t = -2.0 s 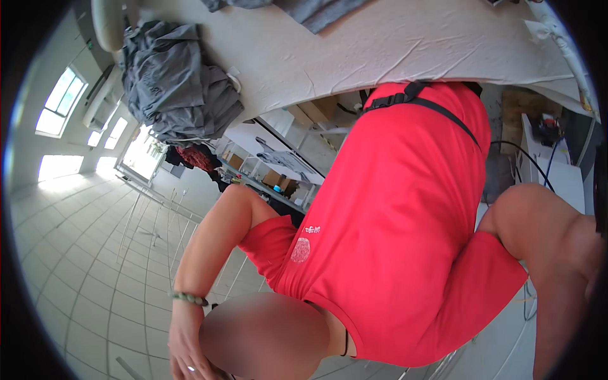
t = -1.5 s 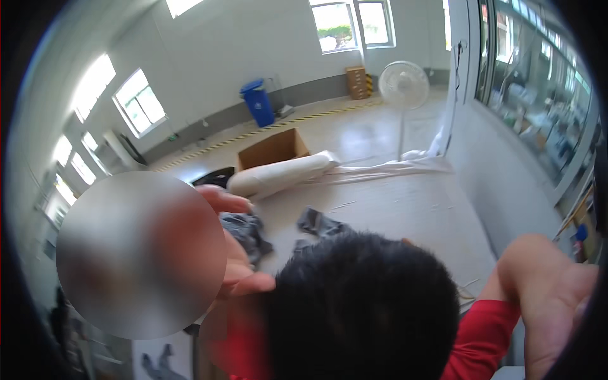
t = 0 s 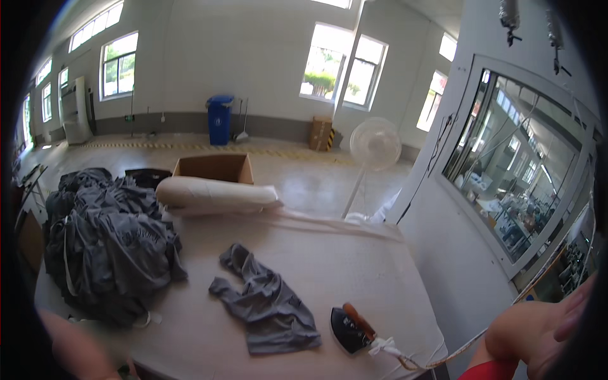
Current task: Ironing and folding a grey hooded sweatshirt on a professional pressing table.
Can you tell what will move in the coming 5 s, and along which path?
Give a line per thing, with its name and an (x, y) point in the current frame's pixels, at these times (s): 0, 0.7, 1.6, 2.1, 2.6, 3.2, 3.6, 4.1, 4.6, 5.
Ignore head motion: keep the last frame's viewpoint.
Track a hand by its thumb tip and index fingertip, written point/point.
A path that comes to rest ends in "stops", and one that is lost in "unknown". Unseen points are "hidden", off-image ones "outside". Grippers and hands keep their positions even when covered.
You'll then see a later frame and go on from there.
grey hooded sweatshirt: (268, 306) (268, 306) (184, 289) (198, 312) (197, 322) (169, 302) (186, 304) (182, 314) (191, 287) (224, 334)
black steam iron with wooden handle: (351, 329) (338, 321) (314, 319) stops
right hand: (549, 319)/(554, 279) (328, 329)/(335, 309) outside (247, 319)/(257, 312) (304, 366)/(305, 359) (275, 347)/(277, 342) (346, 329)/(347, 320) (313, 343)/(316, 337) (279, 286)/(279, 283) (311, 325)/(310, 325)

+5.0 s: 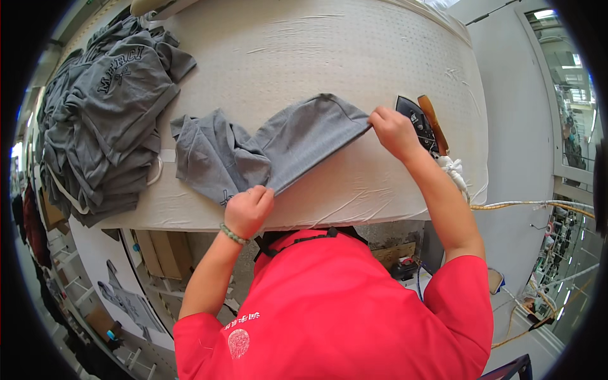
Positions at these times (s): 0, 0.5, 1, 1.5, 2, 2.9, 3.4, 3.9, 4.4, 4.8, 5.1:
grey hooded sweatshirt: (261, 152) (262, 161) (270, 161) (267, 161) (267, 161) (268, 166) (257, 171) (261, 158) stops
black steam iron with wooden handle: (421, 123) (421, 123) (421, 123) (416, 129) (407, 153) (347, 170) (304, 170) (404, 168) (417, 164) (392, 176) (360, 178)
left hand: (269, 197)/(271, 192) (329, 157)/(339, 147) (346, 170)/(349, 143) (341, 190)/(333, 161) (354, 190)/(352, 161) (266, 139)/(257, 139) (264, 142)/(259, 148) (319, 168)/(322, 158) (322, 156)/(318, 155) (310, 149)/(307, 149) (314, 147)/(310, 145)
right hand: (376, 123)/(375, 123) (355, 134)/(361, 128) (362, 140)/(370, 136) (426, 140)/(439, 122) (413, 153)/(417, 146) (352, 168)/(366, 152) (311, 170)/(316, 156) (413, 163)/(420, 158) (426, 159)/(431, 154) (400, 172)/(403, 157) (367, 180)/(371, 164)

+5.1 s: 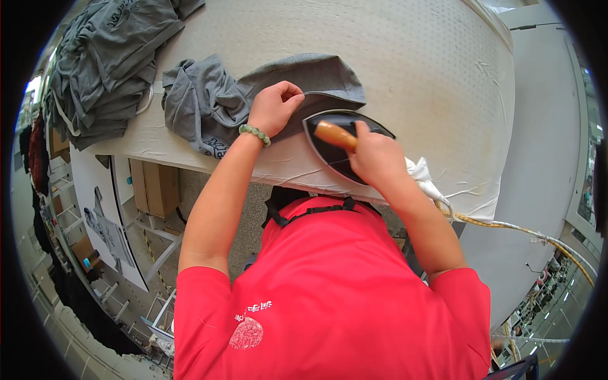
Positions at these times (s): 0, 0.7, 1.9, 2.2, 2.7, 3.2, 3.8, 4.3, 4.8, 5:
grey hooded sweatshirt: (242, 100) (244, 102) (236, 99) (288, 136) (252, 61) (256, 68) (250, 64) (242, 76) (206, 39) (215, 77)
black steam iron with wooden handle: (344, 142) (362, 139) (439, 126) stops
left hand: (301, 98)/(298, 96) (312, 99)/(311, 85) (61, 150)/(70, 122) (185, 169)/(194, 158) (113, 46)/(131, 33) (175, 138)/(183, 135) (231, 82)/(238, 101) (190, 119)/(204, 115) (118, 73)/(128, 60) (190, 115)/(197, 114)
right hand: (352, 147)/(361, 131) (371, 140)/(384, 134) (370, 103)/(376, 79) (362, 156)/(368, 144) (383, 104)/(383, 98) (375, 141)/(384, 132) (363, 137)/(368, 143) (430, 150)/(428, 147) (386, 51)/(384, 50) (353, 125)/(353, 126)

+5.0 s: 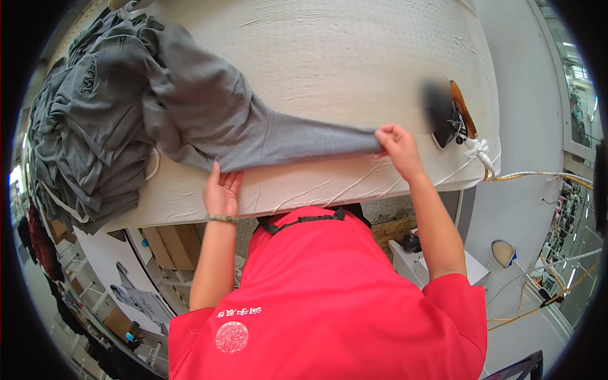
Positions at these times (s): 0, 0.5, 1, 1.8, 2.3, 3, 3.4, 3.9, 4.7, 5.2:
grey hooded sweatshirt: (228, 119) (230, 118) (228, 123) (227, 119) (232, 119) (238, 131) (238, 131) (238, 131) (238, 131) (231, 122)
black steam iron with wooden handle: (447, 113) (447, 113) (447, 113) (447, 113) (447, 113) (440, 112) (414, 139) (387, 144) (289, 118) (405, 138)
left hand: (211, 163)/(217, 160) (224, 147)/(226, 145) (247, 179)/(245, 177) (297, 149)/(299, 126) (351, 163)/(356, 142) (362, 161)/(362, 139) (362, 161)/(367, 135) (360, 163)/(361, 132) (264, 190)/(255, 178) (188, 156)/(196, 149)
right hand: (378, 133)/(376, 133) (374, 144)/(368, 123) (362, 156)/(360, 141) (363, 157)/(361, 140) (367, 153)/(363, 141) (447, 111)/(456, 97) (427, 134)/(426, 116) (402, 151)/(394, 131) (305, 121)/(299, 108) (423, 144)/(417, 123)

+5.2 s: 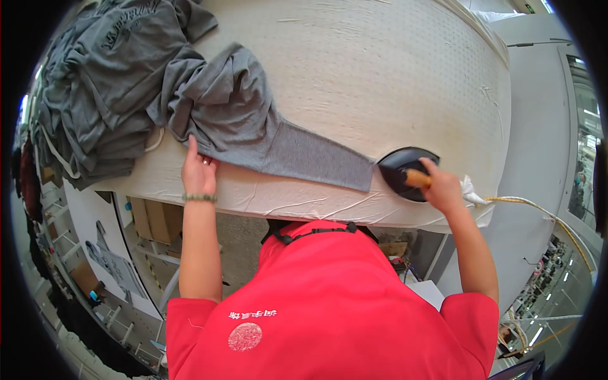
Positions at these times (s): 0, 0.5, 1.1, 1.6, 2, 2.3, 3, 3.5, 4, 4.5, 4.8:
grey hooded sweatshirt: (242, 116) (334, 143) (288, 202) (254, 138) (260, 150) (267, 144) (255, 130) (259, 134) (271, 140) (262, 136) (259, 137)
black steam iron with wooden handle: (409, 173) (456, 152) stops
left hand: (192, 138)/(201, 133) (206, 161)/(217, 133) (97, 232)/(104, 210) (246, 85)/(240, 62) (295, 126)/(290, 111) (285, 116)/(280, 107) (289, 162)/(298, 154) (338, 159)/(353, 146) (315, 185)/(331, 168) (331, 181)/(343, 163) (360, 186)/(373, 171)
right hand: (424, 183)/(424, 161) (433, 147)/(454, 120) (389, 144)/(389, 134) (388, 185)/(392, 177) (377, 172)/(381, 166) (393, 169)/(395, 157) (389, 164)/(396, 153) (393, 168)/(399, 152) (366, 185)/(370, 167) (357, 180)/(359, 168) (398, 161)/(403, 157)

